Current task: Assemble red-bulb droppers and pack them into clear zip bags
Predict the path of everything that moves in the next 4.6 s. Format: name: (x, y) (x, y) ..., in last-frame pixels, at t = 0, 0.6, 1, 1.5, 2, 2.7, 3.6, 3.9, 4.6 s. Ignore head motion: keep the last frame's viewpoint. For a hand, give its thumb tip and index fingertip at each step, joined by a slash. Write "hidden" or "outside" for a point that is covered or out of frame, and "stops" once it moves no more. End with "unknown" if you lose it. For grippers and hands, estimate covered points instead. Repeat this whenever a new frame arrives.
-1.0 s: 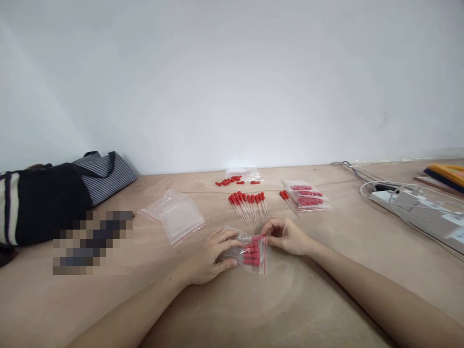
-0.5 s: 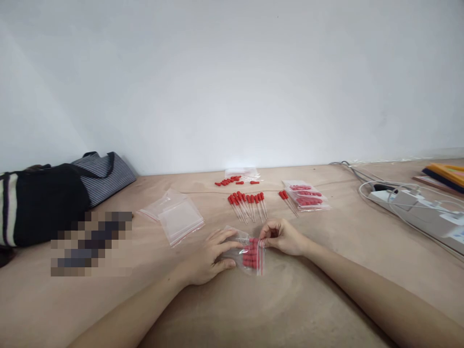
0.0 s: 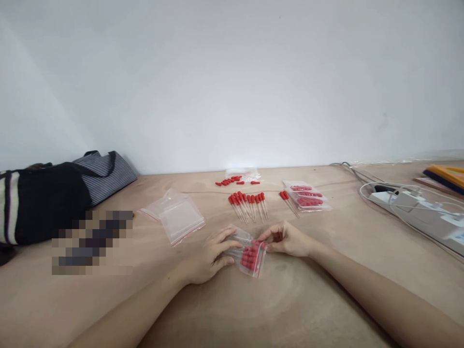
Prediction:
clear zip bag of red-bulb droppers: (245, 253) (245, 253) (233, 247) (230, 242) (233, 241) (231, 242) (229, 242) (227, 241) (229, 234)
left hand: (230, 259)/(242, 250) (230, 259)/(242, 250) (229, 248)/(235, 238) (242, 250)/(249, 251) (242, 258)/(252, 243) (229, 241)/(235, 222) (228, 237)/(235, 219) (227, 280)/(233, 251) (233, 227)/(236, 232)
right hand: (265, 253)/(259, 245) (263, 252)/(260, 243) (251, 249)/(256, 251) (248, 251)/(249, 249) (262, 249)/(259, 254) (255, 252)/(254, 241) (256, 248)/(251, 243) (251, 246)/(250, 246) (246, 239)/(250, 240)

